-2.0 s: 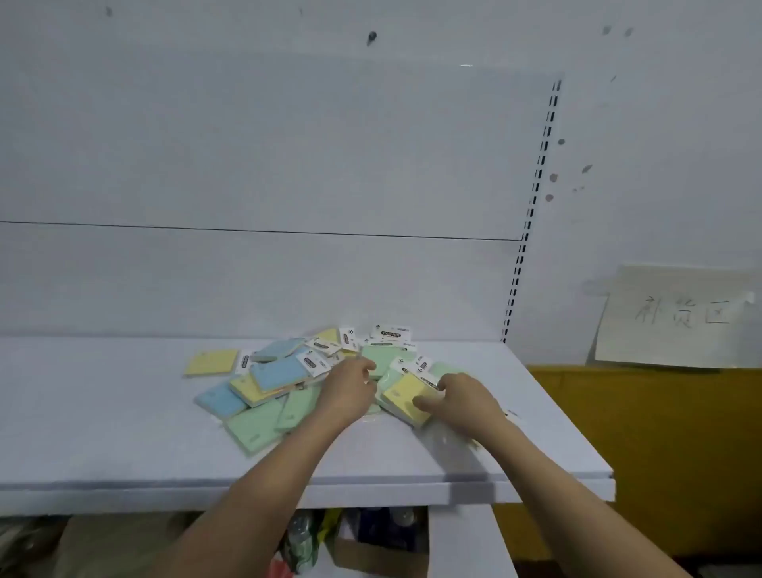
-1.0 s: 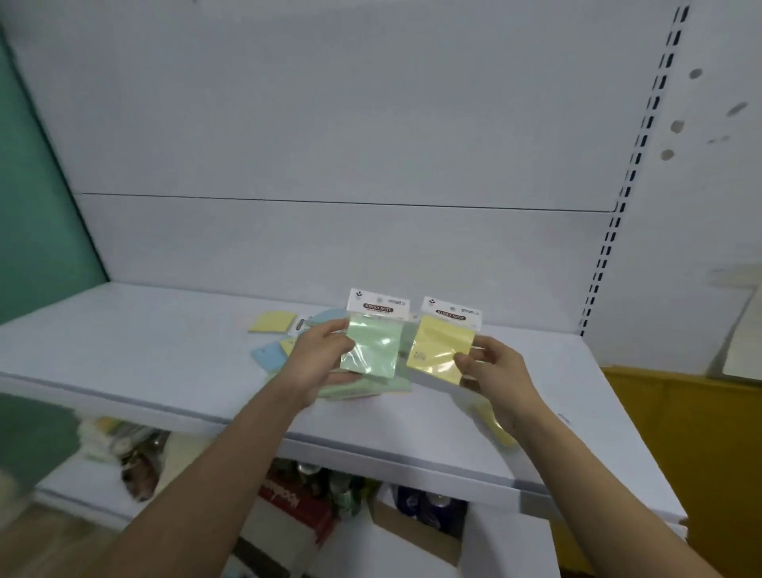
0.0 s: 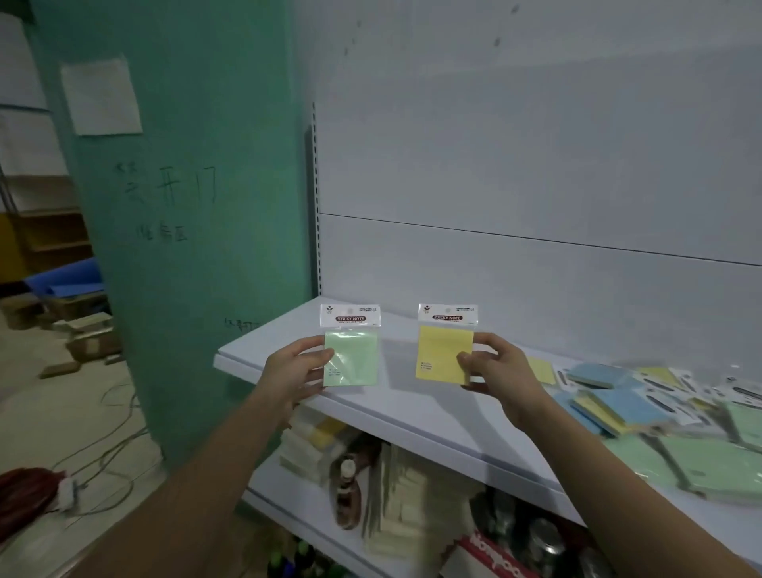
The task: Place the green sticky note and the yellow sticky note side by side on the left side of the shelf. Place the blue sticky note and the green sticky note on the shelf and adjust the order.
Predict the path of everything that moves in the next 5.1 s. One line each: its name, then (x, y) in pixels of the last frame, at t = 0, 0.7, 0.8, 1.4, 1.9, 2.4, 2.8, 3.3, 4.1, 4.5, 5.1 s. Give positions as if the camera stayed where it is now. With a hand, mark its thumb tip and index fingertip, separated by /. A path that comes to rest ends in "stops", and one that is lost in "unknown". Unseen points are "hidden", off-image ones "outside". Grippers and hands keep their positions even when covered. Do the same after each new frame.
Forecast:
green sticky note pack: (351, 348) (321, 296) (326, 292) (338, 288) stops
yellow sticky note pack: (445, 346) (384, 299) (383, 298) (376, 296) stops
blue sticky note pack: (637, 406) (637, 406) (637, 406) (637, 406) (637, 406) (637, 406) (637, 406) (637, 406) (637, 406) (656, 395) (697, 371)
green sticky note pack: (714, 462) (714, 462) (714, 462) (714, 462) (714, 462) (714, 462) (714, 462) (714, 462) (714, 462) (714, 462) outside
left hand: (332, 352)/(329, 339) (309, 300)/(309, 291) (313, 295)/(315, 287) (322, 293)/(328, 279) (328, 299)/(328, 278) (326, 297)/(327, 279) (324, 283)/(322, 269) (371, 316)/(374, 306) (603, 401)/(595, 380) (647, 410)/(619, 378) (659, 384)/(643, 362)
right hand: (461, 356)/(460, 343) (392, 304)/(393, 298) (390, 304)/(392, 300) (381, 304)/(383, 298) (383, 304)/(387, 297) (386, 305)/(389, 298) (389, 291)/(401, 289) (418, 314)/(431, 317) outside (726, 434)/outside outside

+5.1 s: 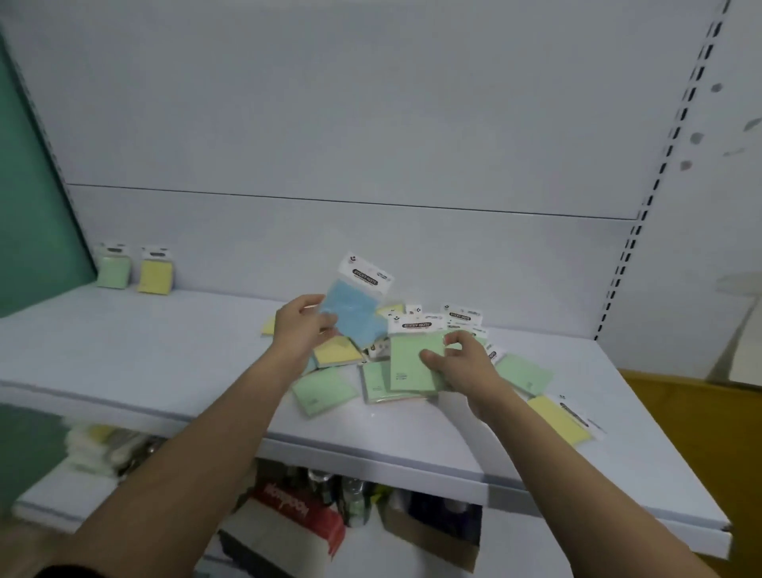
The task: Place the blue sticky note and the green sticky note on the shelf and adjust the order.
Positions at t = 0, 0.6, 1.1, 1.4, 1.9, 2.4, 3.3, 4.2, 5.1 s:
blue sticky note pack: (356, 305) (192, 365) outside (35, 348) (133, 290) (204, 277) stops
green sticky note pack: (417, 354) (300, 354) (142, 346) (157, 319) (205, 287) (236, 265) (119, 267) (108, 272) (108, 273)
left hand: (335, 321)/(330, 303) (171, 396)/(163, 373) outside (14, 375)/(11, 357) (116, 306)/(117, 296) (189, 290)/(192, 281) (85, 295)/(95, 288) (46, 313)/(68, 305) (56, 310)/(71, 303)
right hand: (422, 354)/(439, 347) (313, 369)/(308, 343) (155, 355)/(150, 338) (168, 325)/(162, 311) (207, 295)/(211, 283) (238, 272)/(240, 262) (120, 270)/(122, 259) (102, 274)/(119, 271) (82, 292)/(109, 284)

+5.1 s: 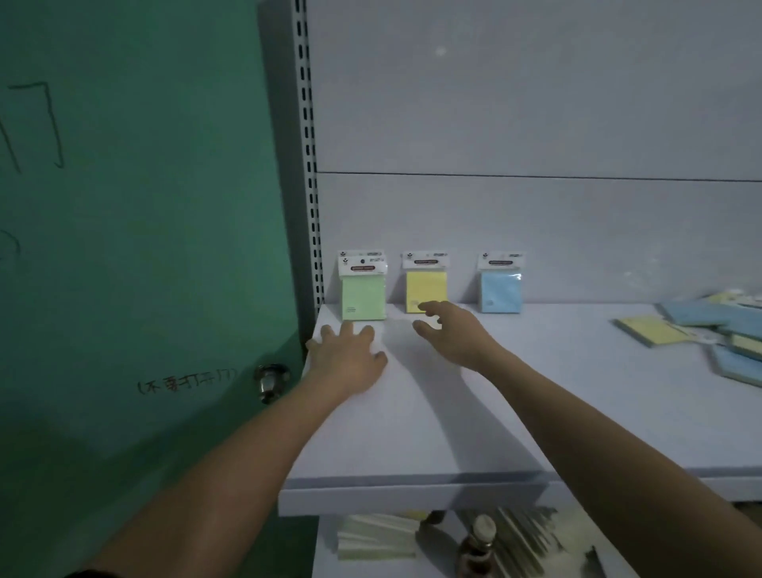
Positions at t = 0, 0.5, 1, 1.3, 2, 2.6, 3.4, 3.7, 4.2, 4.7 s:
blue sticky note pack: (741, 318) (741, 318) (741, 318) (741, 318) (754, 321) outside outside (760, 425) (606, 377) (515, 306)
green sticky note pack: outside outside outside outside outside outside outside (742, 332) (627, 318) (556, 277)
left hand: (382, 350)/(366, 337) (685, 369)/(638, 350) outside outside outside/(738, 314) outside outside outside (612, 395)/(593, 375) (512, 315)/(498, 306)
right hand: (416, 321)/(421, 306) outside/(745, 379) outside outside outside outside outside outside (660, 338)/(657, 323) (575, 297)/(578, 282)

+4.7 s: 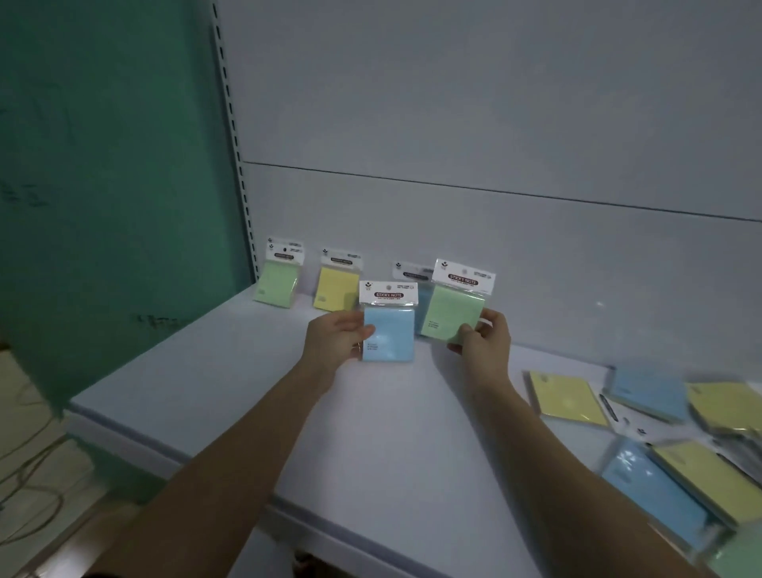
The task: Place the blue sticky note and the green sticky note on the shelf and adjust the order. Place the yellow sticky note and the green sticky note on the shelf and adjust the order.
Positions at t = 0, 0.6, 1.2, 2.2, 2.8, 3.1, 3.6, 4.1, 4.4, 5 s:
blue sticky note pack: (388, 324) (409, 315) (409, 313) stops
green sticky note pack: (455, 305) (470, 310) (460, 301) (279, 286) stops
left hand: (372, 332)/(364, 319) (390, 317)/(389, 306) (387, 314)/(377, 297) (232, 349)/(249, 327) (233, 347)/(249, 326) (230, 346)/(247, 325) (324, 419)/(335, 396) outside/(628, 542) outside (746, 457)/outside
right hand: (469, 332)/(471, 316) (482, 333)/(486, 319) (473, 322)/(476, 310) (282, 295)/(293, 292) (292, 291)/(298, 293) (291, 301)/(284, 304) (450, 463)/(455, 464) outside outside outside

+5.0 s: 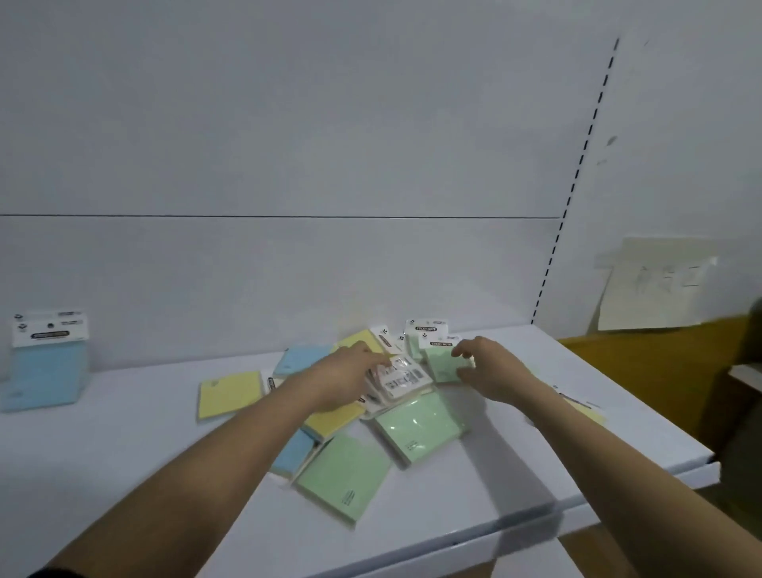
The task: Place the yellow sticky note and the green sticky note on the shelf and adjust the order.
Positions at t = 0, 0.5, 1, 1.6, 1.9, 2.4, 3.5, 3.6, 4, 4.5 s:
yellow sticky note pack: (399, 377) (400, 353) (358, 365) (164, 470) outside outside outside outside outside outside
green sticky note pack: (448, 361) (445, 362) (405, 349) (282, 420) (80, 492) outside outside outside outside outside
left hand: (352, 381)/(387, 361) (387, 333)/(386, 339) (325, 351)/(336, 349) (140, 494)/(110, 463) outside outside outside outside outside outside
right hand: (461, 369)/(456, 354) (445, 368)/(445, 341) (428, 342)/(433, 329) (289, 402)/(315, 413) (88, 506)/(106, 469) outside outside/(0, 393) outside outside (2, 395)/(2, 383)

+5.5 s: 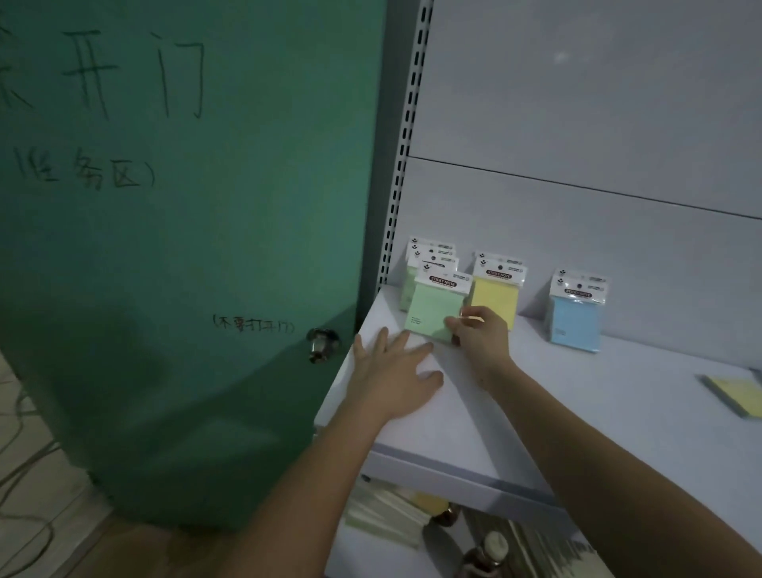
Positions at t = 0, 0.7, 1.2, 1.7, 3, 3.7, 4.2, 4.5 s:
green sticky note pack: (436, 304) (424, 295) (423, 294) (416, 293) stops
left hand: (437, 370)/(430, 339) (436, 369)/(428, 343) (435, 368)/(427, 340) (489, 380)/(468, 357) outside outside outside outside
right hand: (451, 319)/(460, 315) (437, 306)/(445, 301) (443, 308)/(455, 301) (607, 395)/(601, 393) outside outside outside outside

